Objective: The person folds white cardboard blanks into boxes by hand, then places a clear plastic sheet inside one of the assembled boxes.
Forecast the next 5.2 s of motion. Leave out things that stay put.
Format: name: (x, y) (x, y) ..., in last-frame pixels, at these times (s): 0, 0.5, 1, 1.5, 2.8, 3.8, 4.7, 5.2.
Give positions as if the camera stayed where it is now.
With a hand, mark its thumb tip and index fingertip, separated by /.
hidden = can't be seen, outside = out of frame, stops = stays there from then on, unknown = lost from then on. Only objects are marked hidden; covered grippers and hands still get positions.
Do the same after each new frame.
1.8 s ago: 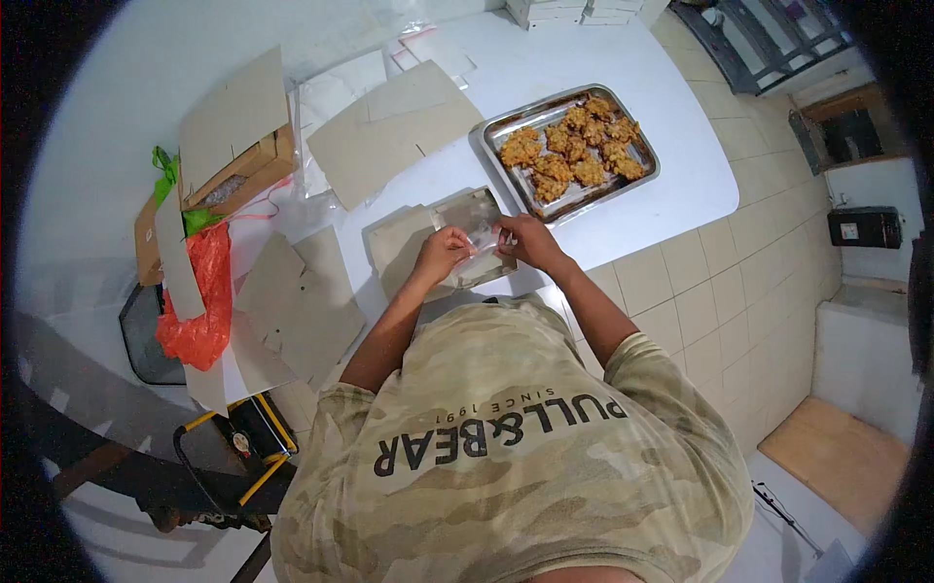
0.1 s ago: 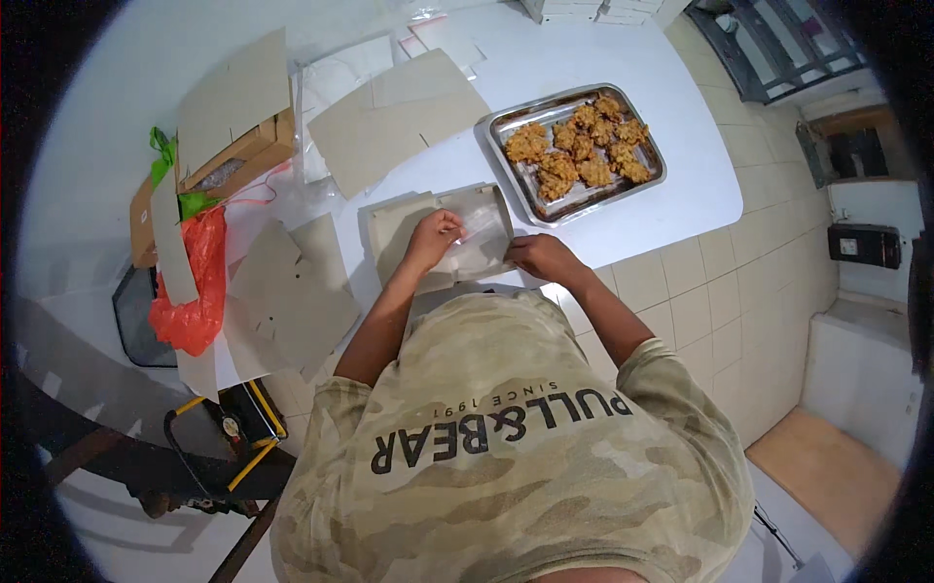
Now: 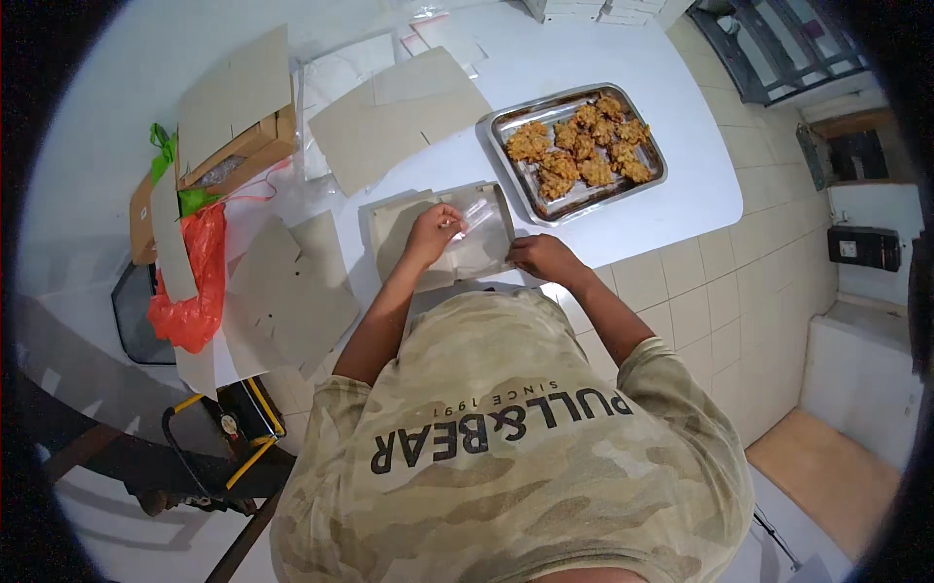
clear plastic sheet: (479, 230) (457, 191) (404, 101) (387, 95) (389, 124) stops
left hand: (463, 226)/(459, 221) (440, 185)/(435, 177) (372, 83)/(367, 79) (363, 62)/(365, 57) (444, 205)/(441, 193) (482, 276)/(485, 271) (442, 300)/(440, 291) (427, 310)/(430, 308)
right hand: (516, 266)/(513, 260) (514, 265)/(515, 259) (516, 266)/(512, 264) (515, 272)/(509, 268) (511, 268)/(506, 264) (562, 179)/(564, 170) (577, 181)/(581, 169) (515, 239)/(516, 222)

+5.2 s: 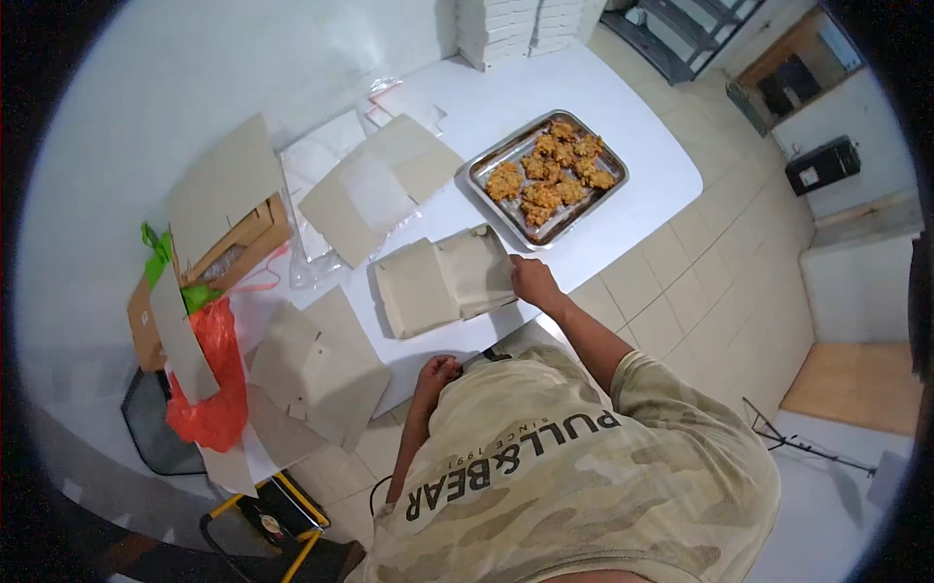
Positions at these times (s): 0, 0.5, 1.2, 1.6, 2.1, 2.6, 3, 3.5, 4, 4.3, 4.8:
folded cardboard box: (442, 281) (587, 149) (573, 82) (568, 71) stops
cardboard box blank: (315, 367) (315, 367) (315, 367) (315, 367) (315, 367) (313, 379) (306, 385) (315, 374) (350, 366) (363, 363) (361, 365)
left hand: (450, 361)/(451, 360) (459, 356)/(457, 357) (496, 375)/(495, 377) (493, 410)/(491, 407) (332, 449)/(331, 468) (300, 401)/(299, 400) (295, 412)/(299, 410) (325, 404)/(326, 405) (355, 390)/(363, 387) (368, 385)/(375, 383) (372, 383)/(370, 387)
right hand: (514, 273)/(509, 258) (631, 195)/(630, 189) (596, 117)/(603, 118) (609, 127)/(604, 129) (487, 219)/(483, 224) (340, 321)/(338, 316) (313, 361)/(320, 350) (310, 391)/(322, 378) (364, 375)/(369, 370) (380, 378)/(385, 375) (375, 390)/(375, 383)

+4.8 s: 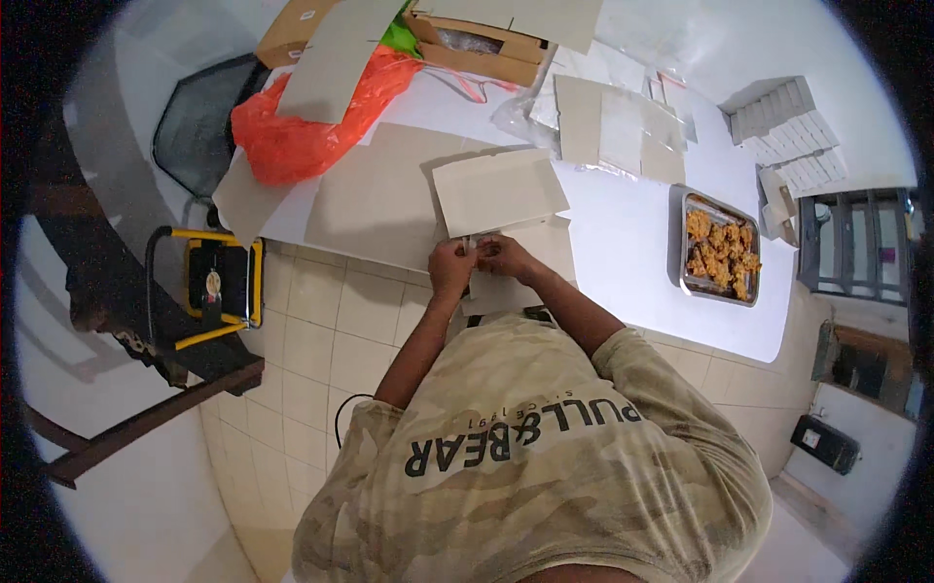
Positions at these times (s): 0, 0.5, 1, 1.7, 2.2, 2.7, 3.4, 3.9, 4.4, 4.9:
cardboard box blank: (508, 230) (509, 229) (515, 230) (518, 229) (509, 235) (529, 212) (539, 236) (538, 236) (528, 237) (522, 236)
left hand: (476, 251)/(467, 253) (466, 244)/(457, 249) (460, 243)/(449, 246) (522, 223)/(510, 226) (514, 247)/(505, 250) (526, 231)/(520, 223) (537, 248)/(529, 246) (542, 247)/(528, 243) (541, 251)/(531, 245) (541, 249)/(533, 251)
right hand: (473, 259)/(475, 253) (468, 242)/(466, 245) (561, 236)/(569, 230) (531, 261)/(528, 243) (521, 261)/(525, 244) (533, 248)/(534, 247) (552, 251)/(549, 256) (547, 248)/(540, 253) (542, 255)/(540, 257) (554, 246)/(551, 254)

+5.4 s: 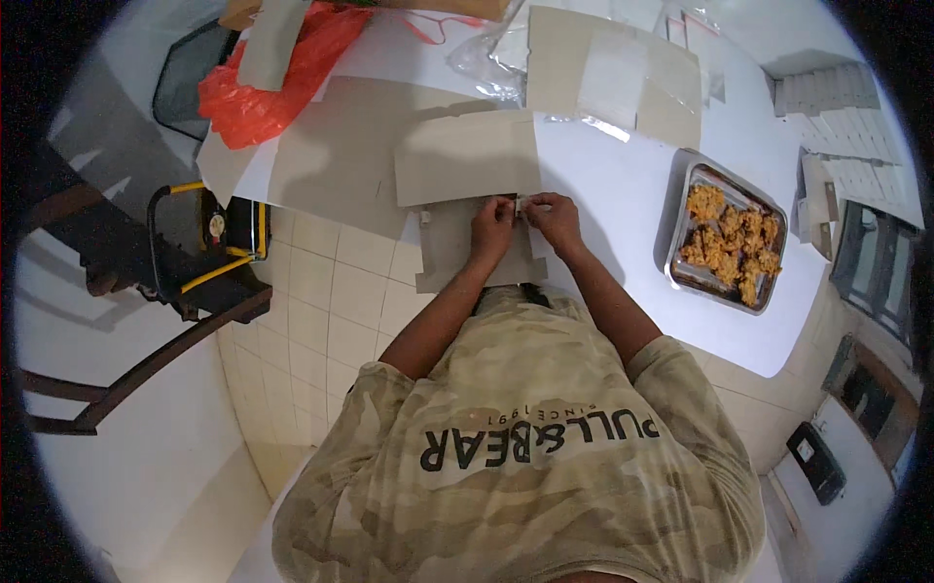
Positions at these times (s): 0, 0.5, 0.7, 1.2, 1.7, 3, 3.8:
cardboard box blank: (470, 201) (471, 197) (473, 197) (478, 194) (481, 188) (463, 147) (467, 148)
left hand: (512, 204)/(511, 208) (514, 205)/(511, 208) (516, 208)/(515, 209) (518, 202)/(519, 201) (431, 240)/(424, 235) (449, 214)/(445, 212) (460, 223)/(453, 216)
right hand: (526, 205)/(532, 204) (518, 207)/(525, 209) (518, 209)/(529, 211) (528, 201)/(536, 212) (529, 194)/(538, 197) (465, 228)/(467, 221) (466, 216)/(464, 204)

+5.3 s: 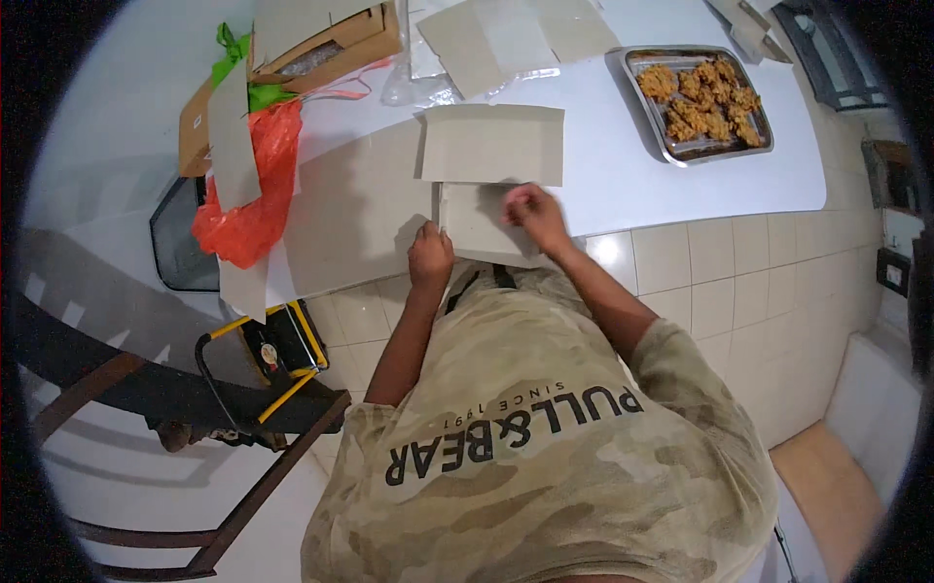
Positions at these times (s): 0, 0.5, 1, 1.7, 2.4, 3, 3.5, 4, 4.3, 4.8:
cardboard box blank: (490, 184) (487, 182) (477, 190) (487, 193) (503, 173) (492, 165) stops
left hand: (443, 234)/(434, 231) (439, 230)/(427, 225) (537, 273)/(529, 265) (535, 274)/(534, 268) (550, 233)/(539, 235) (532, 214)/(524, 228) (535, 211)/(531, 222) stops
right hand: (513, 198)/(509, 202) (538, 238)/(542, 237) (537, 242)/(538, 237) (543, 240)/(541, 233) (557, 224)/(554, 222) (549, 216)/(549, 205) stops

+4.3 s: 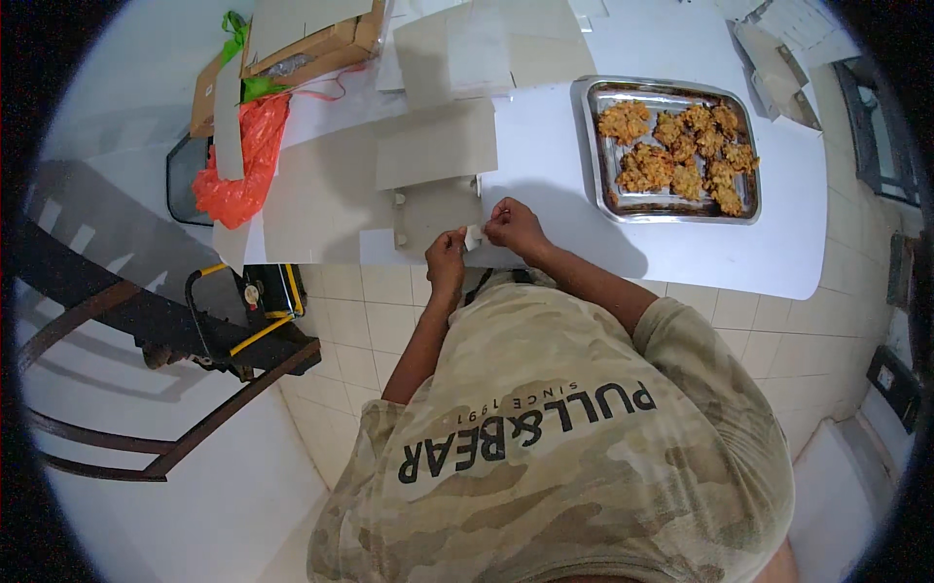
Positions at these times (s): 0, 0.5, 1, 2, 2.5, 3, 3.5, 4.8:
left hand: (463, 230)/(465, 241) (463, 229)/(464, 239) (479, 245)/(475, 239) (494, 238)/(494, 236) (476, 230)/(484, 230) (399, 162)/(393, 157) (402, 158)/(405, 158) (389, 164)/(394, 160)
right hand: (484, 228)/(493, 221) (481, 233)/(488, 225) (493, 238)/(501, 228) (499, 235)/(515, 231) (505, 238)/(516, 231) (452, 205)/(465, 182) (412, 133)/(421, 119) (403, 165)/(407, 162)

